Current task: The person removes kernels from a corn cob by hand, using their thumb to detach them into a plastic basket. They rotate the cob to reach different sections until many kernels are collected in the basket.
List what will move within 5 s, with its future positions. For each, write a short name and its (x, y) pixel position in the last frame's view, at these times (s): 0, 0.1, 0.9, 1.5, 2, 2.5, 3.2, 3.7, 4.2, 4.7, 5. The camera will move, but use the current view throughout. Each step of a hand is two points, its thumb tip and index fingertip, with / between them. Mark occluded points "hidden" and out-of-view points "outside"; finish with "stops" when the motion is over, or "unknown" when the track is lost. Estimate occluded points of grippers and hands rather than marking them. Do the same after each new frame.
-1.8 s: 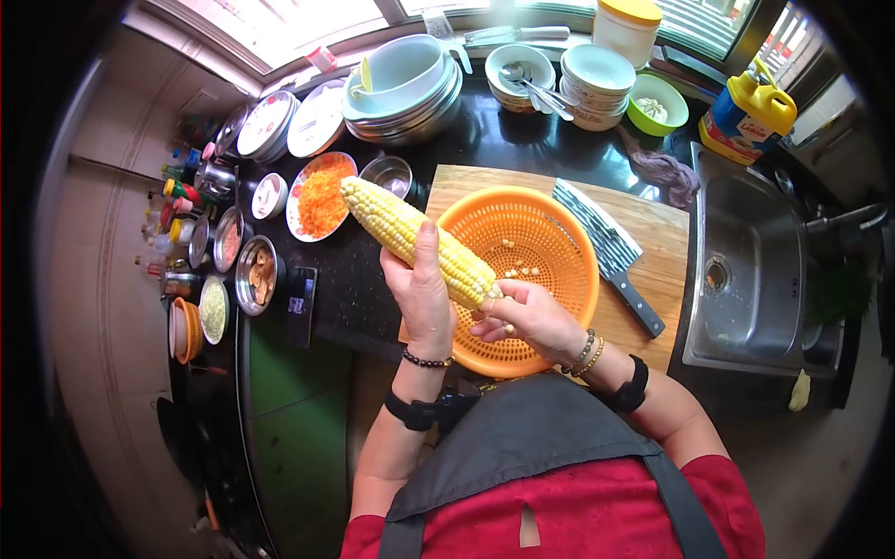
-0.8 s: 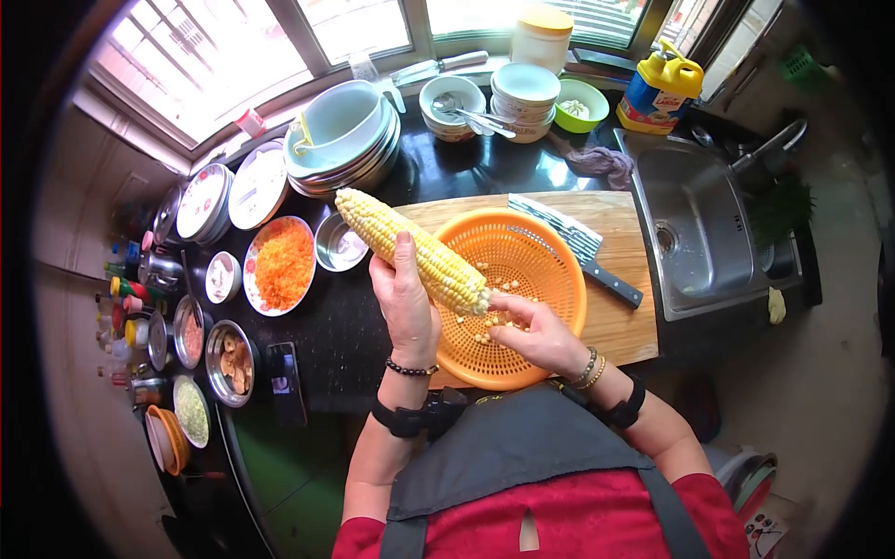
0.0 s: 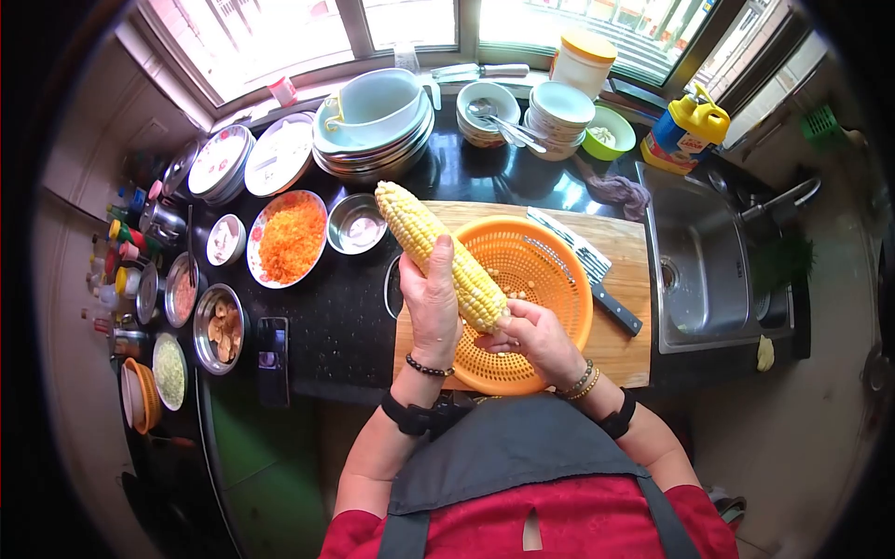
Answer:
yellow corn cob: (442, 257) (441, 258) (453, 250) (449, 249) (454, 251) stops
left hand: (438, 239)/(436, 237) (437, 239)/(435, 236) (460, 235)/(449, 231) (458, 234)/(444, 231) unknown

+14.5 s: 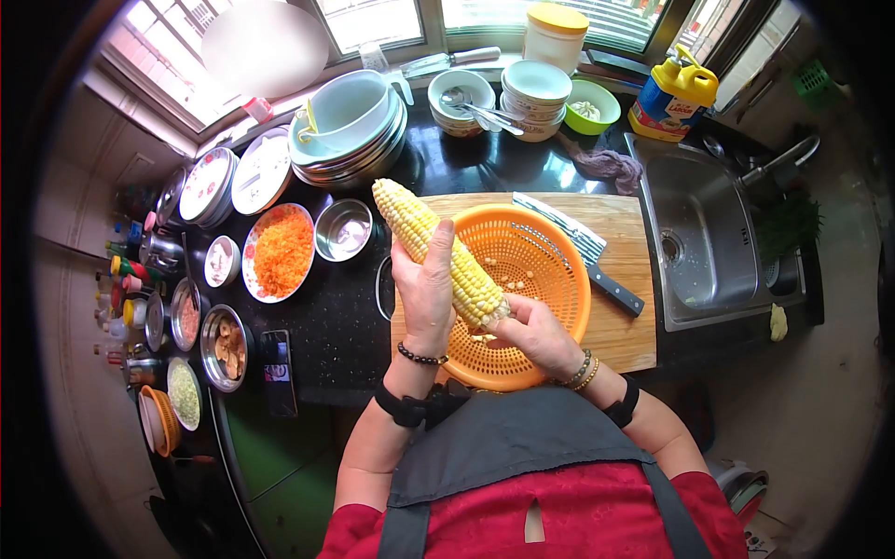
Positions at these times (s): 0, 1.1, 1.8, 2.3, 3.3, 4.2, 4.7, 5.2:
left hand: (445, 224)/(429, 220) (449, 227)/(426, 220) (441, 221)/(419, 219) (446, 227)/(422, 216) (435, 227)/(410, 221) (433, 227)/(408, 217) unknown

